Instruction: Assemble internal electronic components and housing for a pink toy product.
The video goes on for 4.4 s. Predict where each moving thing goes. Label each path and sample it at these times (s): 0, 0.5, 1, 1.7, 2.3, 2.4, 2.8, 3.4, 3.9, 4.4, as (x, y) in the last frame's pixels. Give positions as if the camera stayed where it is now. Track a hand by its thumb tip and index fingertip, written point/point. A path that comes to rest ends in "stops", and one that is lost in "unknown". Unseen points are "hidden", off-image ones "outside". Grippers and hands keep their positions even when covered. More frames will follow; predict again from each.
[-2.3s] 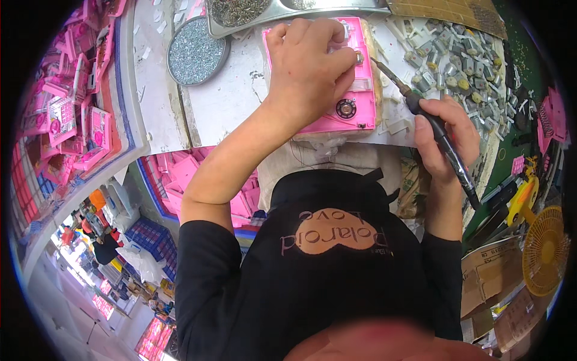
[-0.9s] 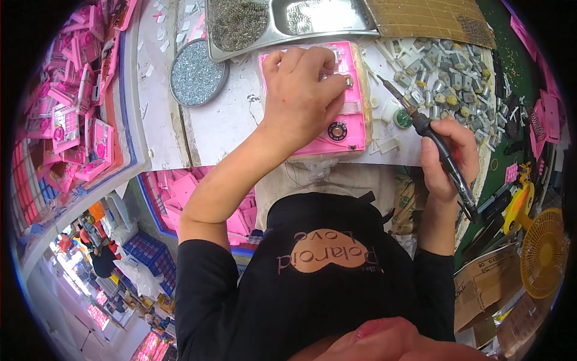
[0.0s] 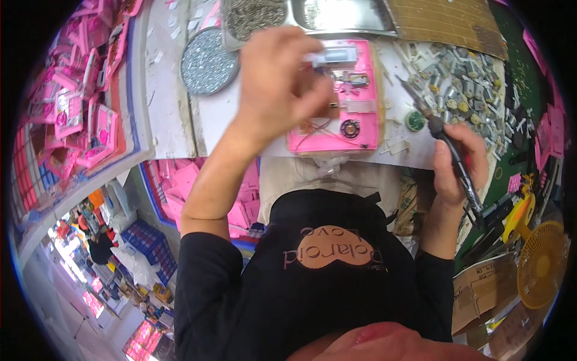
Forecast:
black soldering iron: (445, 141) (447, 130) (440, 131) (373, 68) (364, 70) (362, 69) (366, 66) (374, 60) (414, 74) (412, 121)
thin red wire: hidden (306, 62) (336, 76) (321, 63) (333, 73) (332, 72) (332, 71) (334, 74) (328, 63) (324, 70)
left hand: (316, 73)/(321, 55) (292, 77)/(298, 65) (329, 74)/(333, 67) (315, 61)/(319, 54) (326, 78)/(331, 69) (328, 77)/(331, 71) (327, 75)/(324, 70) (329, 81)/(326, 78) (325, 70)/(321, 67) (324, 73)/(320, 75)
right hand: (438, 143)/(451, 124) (438, 134)/(450, 115) (431, 134)/(443, 118) (348, 85)/(350, 39) (341, 76)/(339, 38) (340, 76)/(339, 38) (341, 72)/(339, 32) (344, 68)/(346, 27) (376, 74)/(393, 41) (403, 125)/(414, 102)

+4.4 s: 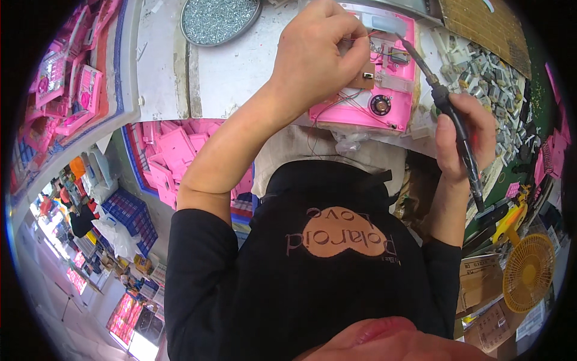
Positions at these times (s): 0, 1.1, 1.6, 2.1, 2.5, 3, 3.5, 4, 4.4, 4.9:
black soldering iron: (449, 112) (428, 108) (431, 112) (442, 107) (437, 104) (436, 101) (437, 98) (442, 103) (450, 112) (454, 115)
right hand: (439, 114)/(455, 94) (412, 105)/(417, 87) (415, 112)/(419, 95) (429, 106)/(435, 86) (426, 102)/(425, 82) (423, 101)/(421, 78) (424, 99)/(423, 75) (428, 101)/(430, 79) (442, 110)/(447, 91) (445, 113)/(451, 96)

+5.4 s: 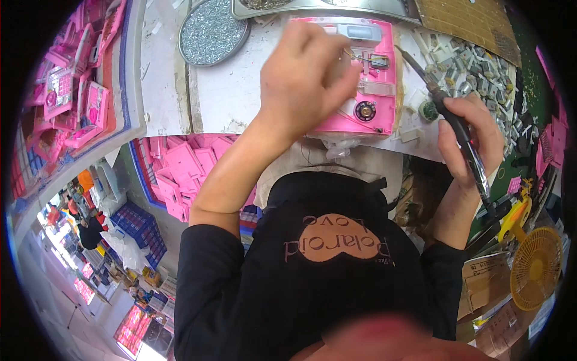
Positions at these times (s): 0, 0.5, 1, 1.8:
black soldering iron: (452, 117) (445, 95) (461, 107) (435, 153)
thin white wire: hidden (376, 69) (375, 88) (372, 102)
left hand: (352, 67)/(350, 54) (371, 76)/(368, 67) (369, 86)/(369, 80) (367, 100)/(366, 94)
right hand: (441, 119)/(448, 98) (420, 94)/(433, 64) (439, 112)/(453, 86) (424, 150)/(424, 132)

